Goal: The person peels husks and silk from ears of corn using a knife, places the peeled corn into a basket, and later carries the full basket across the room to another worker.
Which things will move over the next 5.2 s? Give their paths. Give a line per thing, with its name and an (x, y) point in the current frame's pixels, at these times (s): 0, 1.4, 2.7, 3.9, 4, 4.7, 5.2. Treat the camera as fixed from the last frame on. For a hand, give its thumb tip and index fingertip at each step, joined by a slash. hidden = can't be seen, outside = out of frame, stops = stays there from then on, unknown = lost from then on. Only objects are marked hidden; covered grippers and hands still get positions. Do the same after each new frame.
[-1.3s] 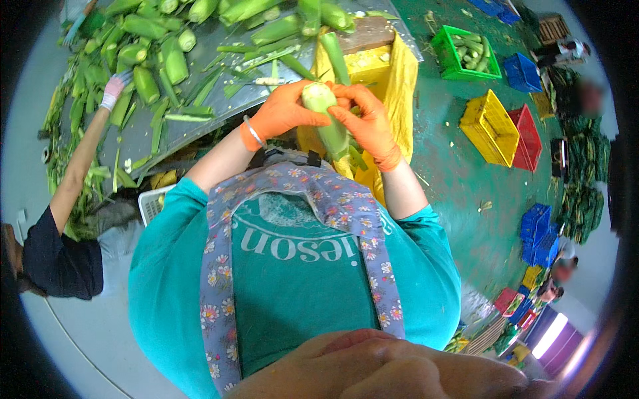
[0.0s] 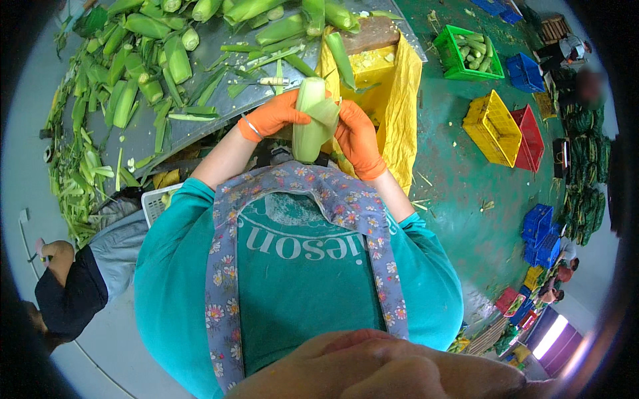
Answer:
pale green ear of corn: (310, 120) (273, 61) (204, 85) (236, 101) (237, 104) (248, 134) (305, 140)
small knife: (270, 82) (270, 82) (270, 82) (270, 82) (270, 82) (254, 62) (326, 122)
left hand: (311, 122)/(327, 93) (292, 79)/(279, 37) (202, 94)/(206, 80) (233, 106)/(250, 76) (234, 107)/(253, 78) (251, 133)/(260, 106) (323, 126)/(334, 126)
right hand: (347, 106)/(332, 102) (302, 101)/(292, 101) (221, 85)/(221, 70) (362, 82)/(363, 75) (365, 88)/(369, 79) (279, 73)/(282, 62) (342, 138)/(346, 122)

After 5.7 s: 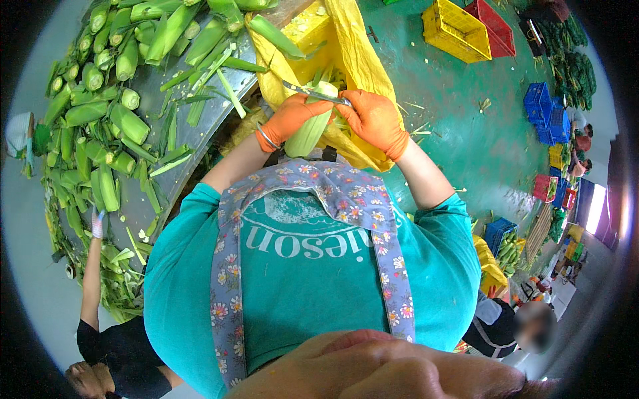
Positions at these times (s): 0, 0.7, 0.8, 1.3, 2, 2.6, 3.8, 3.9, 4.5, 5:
pale green ear of corn: (310, 122) (310, 118) (310, 118) (307, 132) (307, 134) (298, 135) (288, 104) (283, 103) (231, 126) (190, 163)
small knife: (319, 95) (400, 104) (384, 97) (325, 112) (333, 115) (357, 119) (346, 108) (353, 104) (260, 111) (249, 87)
left hand: (328, 104)/(334, 106) (325, 103)/(329, 92) (325, 105)/(329, 88) (322, 132)/(328, 102) (320, 133)/(327, 115) (313, 130)/(320, 116) (306, 116)/(288, 94) (298, 112)/(277, 90) (248, 125)/(220, 115) (203, 156)/(172, 156)
right hand: (342, 109)/(343, 98) (397, 114)/(398, 114) (389, 109)/(388, 109) (344, 121)/(343, 107) (350, 125)/(351, 113) (373, 132)/(373, 124) (362, 120)/(365, 112) (365, 118)/(367, 111) (285, 111)/(283, 96) (269, 88)/(276, 78)

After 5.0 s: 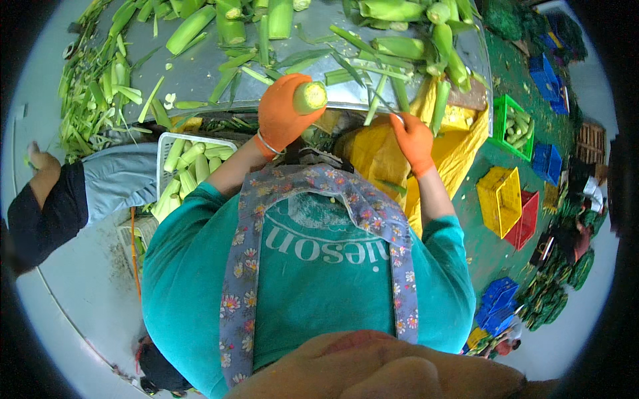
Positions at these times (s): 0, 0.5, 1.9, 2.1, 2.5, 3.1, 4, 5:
pale green ear of corn: (310, 98) (201, 163) hidden hidden hidden hidden hidden hidden
small knife: (385, 104) (356, 65) (385, 93) stops
thick green ear of corn: (281, 18) (281, 18) (318, 87) (352, 97) (381, 139) (371, 145) (391, 109) (407, 138)
left hand: (320, 104)/(307, 80) (215, 160)/(202, 164) (323, 107)/(317, 80) (358, 118)/(357, 89) (382, 167)/(390, 129) (369, 133)/(388, 133) (401, 93)/(418, 106) (411, 164)/(421, 132)
right hand: (387, 115)/(394, 114) (359, 76)/(364, 60) (321, 110)/(326, 69) (366, 114)/(376, 79) (408, 145)/(413, 132) (401, 155)/(407, 154) (455, 162)/(458, 155) (440, 126)/(432, 122)

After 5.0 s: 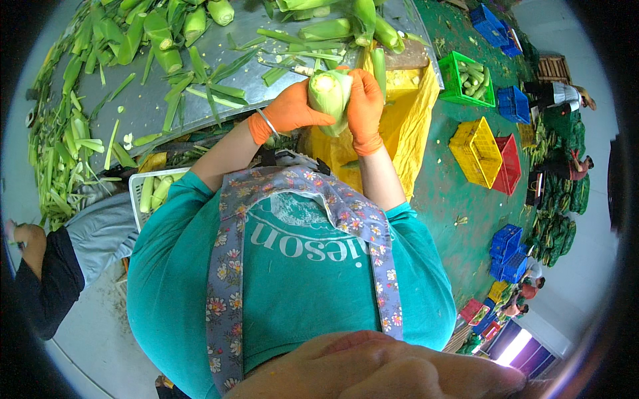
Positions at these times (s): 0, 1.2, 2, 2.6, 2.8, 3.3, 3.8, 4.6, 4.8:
thick green ear of corn: (329, 100) (325, 83) (347, 97) (340, 112) (339, 114) (331, 103) (333, 106) (318, 119) (316, 116)
left hand: (332, 120)/(335, 87) (338, 87)/(333, 66) (348, 96)/(359, 71) (340, 110)/(351, 85) (336, 100)/(350, 82) (344, 124)/(344, 86) (341, 124)/(349, 86) (317, 132)/(331, 98) (315, 124)/(338, 93)
right hand: (351, 74)/(343, 74) (371, 76)/(362, 70) (357, 99)/(359, 81) (362, 88)/(361, 82) (368, 91)/(367, 80) (356, 100)/(352, 98) (386, 112)/(392, 99) (359, 101)/(361, 106) (382, 97)/(378, 100)

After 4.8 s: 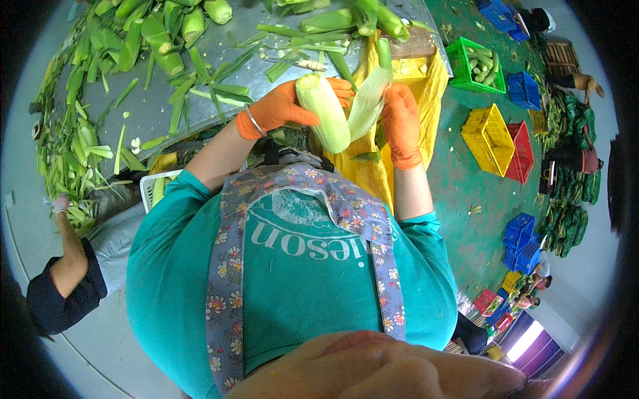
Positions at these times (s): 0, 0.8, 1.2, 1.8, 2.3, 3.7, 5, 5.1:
thick green ear of corn: (323, 113) (266, 79) (168, 181) (182, 205) hidden hidden hidden hidden
tapered green ear of corn: (327, 22) (327, 22) (327, 22) (322, 5) (265, 32) (324, 84) (312, 83) (313, 85)
left hand: (321, 122)/(344, 88) (276, 91)/(268, 58) (147, 193)/(155, 186) (170, 224)/(173, 216) (187, 193)/(199, 179) (322, 129)/(319, 95) (294, 96)/(318, 88) (300, 101)/(319, 89)
right hand: (390, 89)/(387, 93) (374, 93)/(374, 85) (327, 58)/(329, 46) (331, 14)/outside (285, 36)/outside (333, 134)/(321, 120) (319, 110)/(349, 58) (319, 109)/(350, 57)

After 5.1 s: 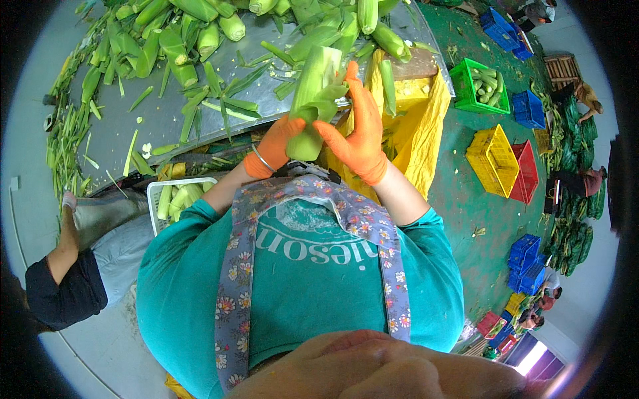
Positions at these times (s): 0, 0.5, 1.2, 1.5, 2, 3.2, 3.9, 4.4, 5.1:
tapered green ear of corn: (313, 102) (308, 100) (321, 79) (270, 52) (344, 81) (343, 96) (339, 106) (304, 77) (326, 103)
left hand: (302, 116)/(320, 107) (303, 127)/(316, 115) (305, 92)/(327, 92) (271, 37)/(285, 43) (343, 68)/(355, 64) (355, 93)/(352, 63) (335, 70)/(343, 66) (286, 53)/(290, 45) (331, 79)/(329, 68)
right hand: (317, 123)/(344, 75) (310, 124)/(309, 111) (298, 109)/(285, 102) (373, 150)/(357, 151) (347, 101)/(360, 84) (367, 86)/(359, 89) (416, 95)/(405, 90) (420, 125)/(429, 119) (346, 104)/(344, 101)

